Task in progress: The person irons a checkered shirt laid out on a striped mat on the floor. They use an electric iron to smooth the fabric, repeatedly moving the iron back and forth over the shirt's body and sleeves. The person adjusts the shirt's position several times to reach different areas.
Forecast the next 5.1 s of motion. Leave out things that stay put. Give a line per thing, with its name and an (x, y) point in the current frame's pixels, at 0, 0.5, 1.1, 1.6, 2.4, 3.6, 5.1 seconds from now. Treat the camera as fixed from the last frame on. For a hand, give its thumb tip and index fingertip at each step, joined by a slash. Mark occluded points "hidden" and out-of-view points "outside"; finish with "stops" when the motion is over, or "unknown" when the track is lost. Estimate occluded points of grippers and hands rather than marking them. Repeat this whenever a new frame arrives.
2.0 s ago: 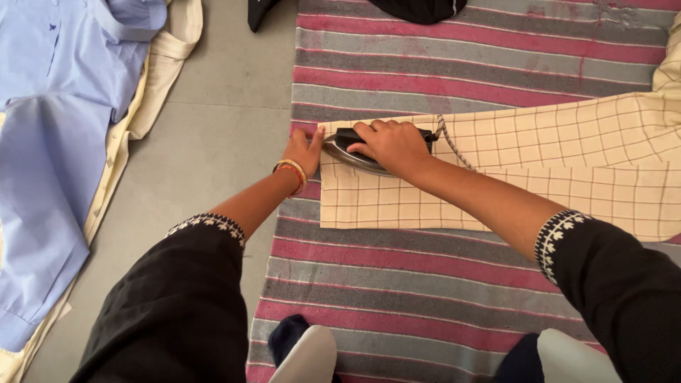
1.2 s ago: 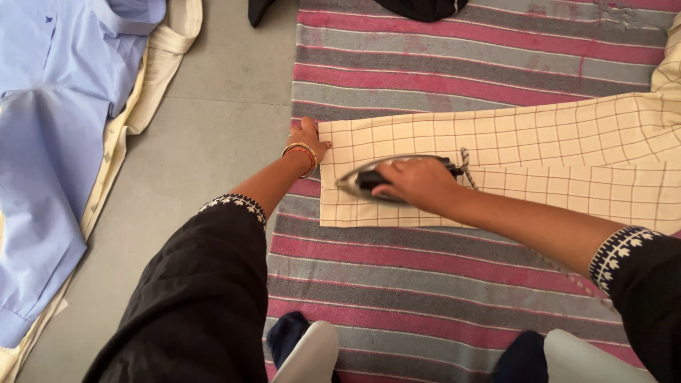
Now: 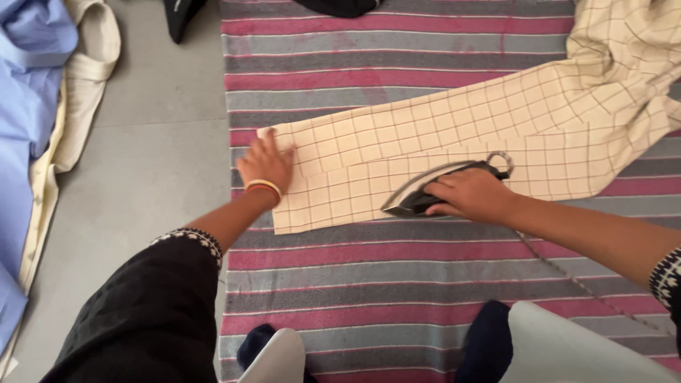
black and silver electric iron: (442, 189) (504, 151) (502, 140) (411, 121) (526, 96) (317, 135) (317, 200)
left hand: (293, 147)/(269, 129) (398, 170)/(385, 132) (396, 168)/(373, 127) (371, 160)/(346, 117) (360, 160)/(341, 120) (254, 145)/(265, 134) (265, 135)/(262, 116)
right hand: (429, 215)/(429, 191) (495, 139)/(513, 132) (489, 133)/(507, 119) (392, 118)/(408, 101) (524, 64)/(550, 69) (295, 129)/(307, 115) (303, 225)/(304, 205)

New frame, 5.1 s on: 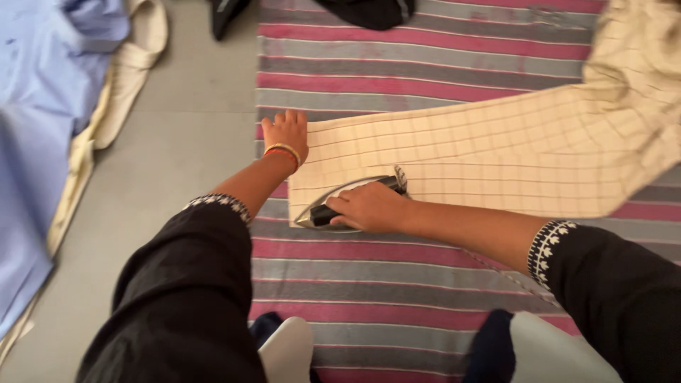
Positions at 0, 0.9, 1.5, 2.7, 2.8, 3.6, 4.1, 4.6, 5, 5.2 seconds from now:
black and silver electric iron: (349, 202) (538, 201) (535, 189) (480, 125) (455, 127) (417, 137) (370, 121) (341, 130) (346, 142) (340, 132)
left hand: (297, 136)/(297, 117) (425, 182)/(409, 149) (434, 184)/(430, 152) (443, 177)/(431, 143) (437, 155)/(425, 137) (325, 143)/(319, 131) (299, 118)/(289, 119) (284, 98)/(288, 121) (302, 126)/(290, 125) (299, 129)/(290, 127)
right hand: (334, 225)/(335, 207) (536, 186)/(546, 183) (537, 165)/(550, 171) (482, 97)/(494, 101) (454, 100)/(465, 105) (398, 128)/(401, 118) (352, 118)/(358, 108) (321, 128)/(332, 117) (322, 150)/(339, 136) (313, 137)/(334, 125)

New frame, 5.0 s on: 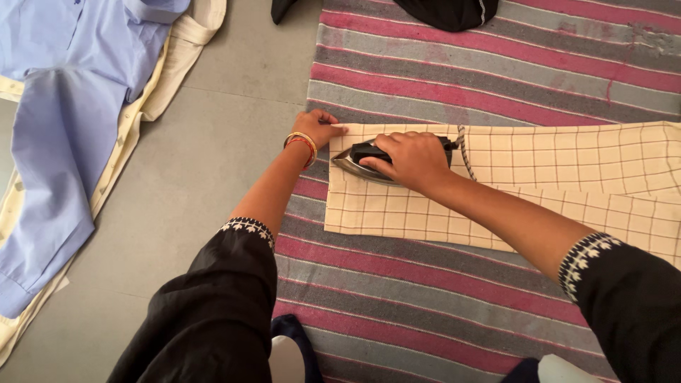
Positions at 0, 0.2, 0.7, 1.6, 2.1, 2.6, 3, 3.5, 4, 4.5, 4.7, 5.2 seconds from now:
black and silver electric iron: (389, 159) (385, 147) (392, 150) (389, 205) (513, 199) (531, 210) (557, 235) (643, 231) (513, 200) (465, 146) (470, 139) (563, 154)
left hand: (344, 129)/(331, 125) (340, 132)/(330, 128) (327, 116)/(333, 122) (322, 122)/(326, 117) (432, 169)/(425, 146) (450, 156)/(448, 145) (466, 182)/(459, 153) (469, 195)/(467, 159) (405, 134)/(411, 106) (425, 143)/(403, 108) (426, 150)/(412, 119) (428, 159)/(417, 121)
right hand: (362, 164)/(383, 150) (355, 148)/(379, 137) (362, 149)/(386, 142) (363, 234)/(378, 213) (490, 202)/(509, 189) (515, 194)/(534, 195) (543, 230)/(562, 224) (666, 194)/(678, 215) (497, 186)/(518, 185) (443, 132)/(465, 125) (447, 122)/(470, 116) (559, 122)/(582, 131)

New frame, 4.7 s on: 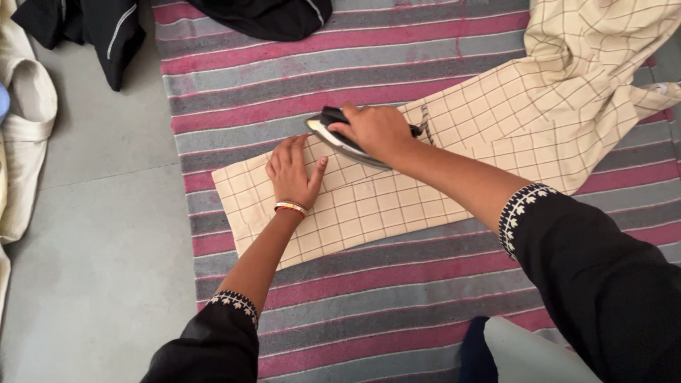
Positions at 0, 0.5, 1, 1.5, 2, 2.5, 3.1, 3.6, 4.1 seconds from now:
black and silver electric iron: (359, 137) (443, 122) (498, 146) (529, 202) (437, 224) (383, 215) (494, 165) (510, 135) (449, 136)
left hand: (326, 160)/(302, 135) (332, 167)/(309, 135) (368, 199)/(361, 163) (370, 204)/(377, 173) (358, 192)/(356, 180) (362, 143)/(361, 145) (390, 184)/(371, 153) (386, 192)/(370, 155) (372, 187)/(352, 142)
right hand: (330, 130)/(351, 116) (428, 95)/(450, 96) (494, 116)/(516, 124) (520, 189)/(541, 187) (413, 240)/(425, 217) (358, 239)/(369, 213) (483, 144)/(505, 145) (505, 103)/(527, 113) (436, 110)/(458, 115)

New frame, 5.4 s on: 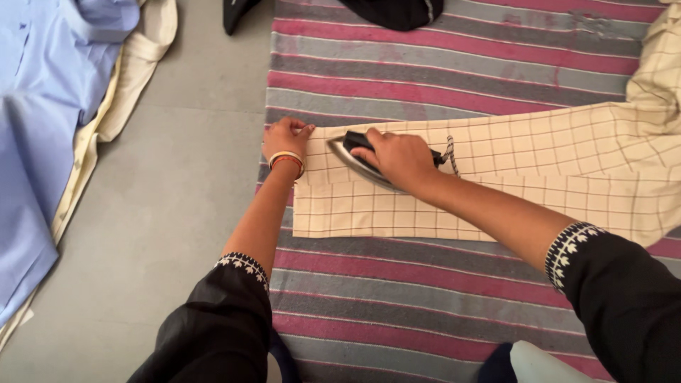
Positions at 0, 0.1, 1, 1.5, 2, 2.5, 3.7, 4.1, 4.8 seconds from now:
black and silver electric iron: (381, 160) (373, 163) (356, 179) (340, 194) (395, 201) (439, 138) (561, 199) (513, 192) (584, 135)
left hand: (311, 127)/(302, 128) (304, 123)/(299, 124) (306, 134)/(295, 127) (307, 127)/(295, 126) (299, 129)/(292, 118) (369, 158)/(357, 126) (419, 188)/(425, 157) (424, 169)/(430, 147) (480, 158)/(464, 117)
right hand: (353, 154)/(377, 145) (343, 159)/(367, 150) (331, 178)/(351, 165) (314, 216)/(330, 194) (373, 226)/(388, 205) (422, 121)/(447, 119) (553, 177)/(573, 185) (502, 172)/(521, 178) (587, 104)/(604, 116)

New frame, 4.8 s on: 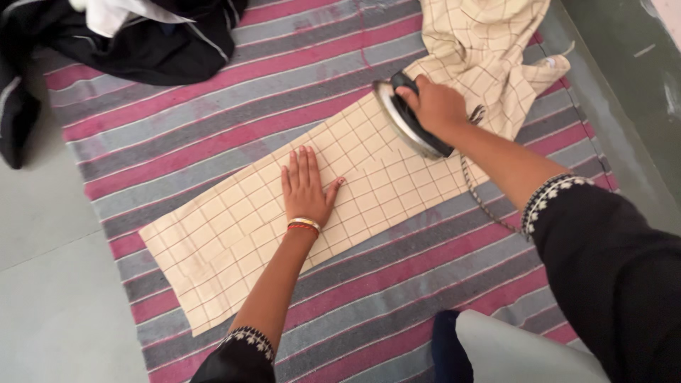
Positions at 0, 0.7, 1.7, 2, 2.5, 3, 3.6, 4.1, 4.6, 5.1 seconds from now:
black and silver electric iron: (414, 116) (495, 172) (638, 110) (637, 133) (650, 126) (646, 133) stops
cream checkered garment: (387, 145) (387, 145) (387, 145) (387, 145) (387, 145) (387, 145) (387, 145) (418, 134) (431, 143) (443, 183)
left hand: (341, 179)/(307, 149) (391, 214)/(372, 175) (444, 196)/(451, 166) (444, 194)/(455, 164) (423, 200)/(431, 172) (376, 207)/(385, 180) (305, 243)/(308, 216) (218, 248)/(218, 213) (194, 249)/(203, 237) (122, 294)/(125, 297)
right hand: (400, 90)/(420, 92) (485, 144)/(505, 150) (619, 124)/(640, 115) (598, 149)/(620, 143) (598, 161)/(653, 163) (546, 173)/(612, 153) (505, 185)/(496, 147) (486, 173)/(493, 134) (550, 115)/(558, 105) (620, 66)/(618, 44)

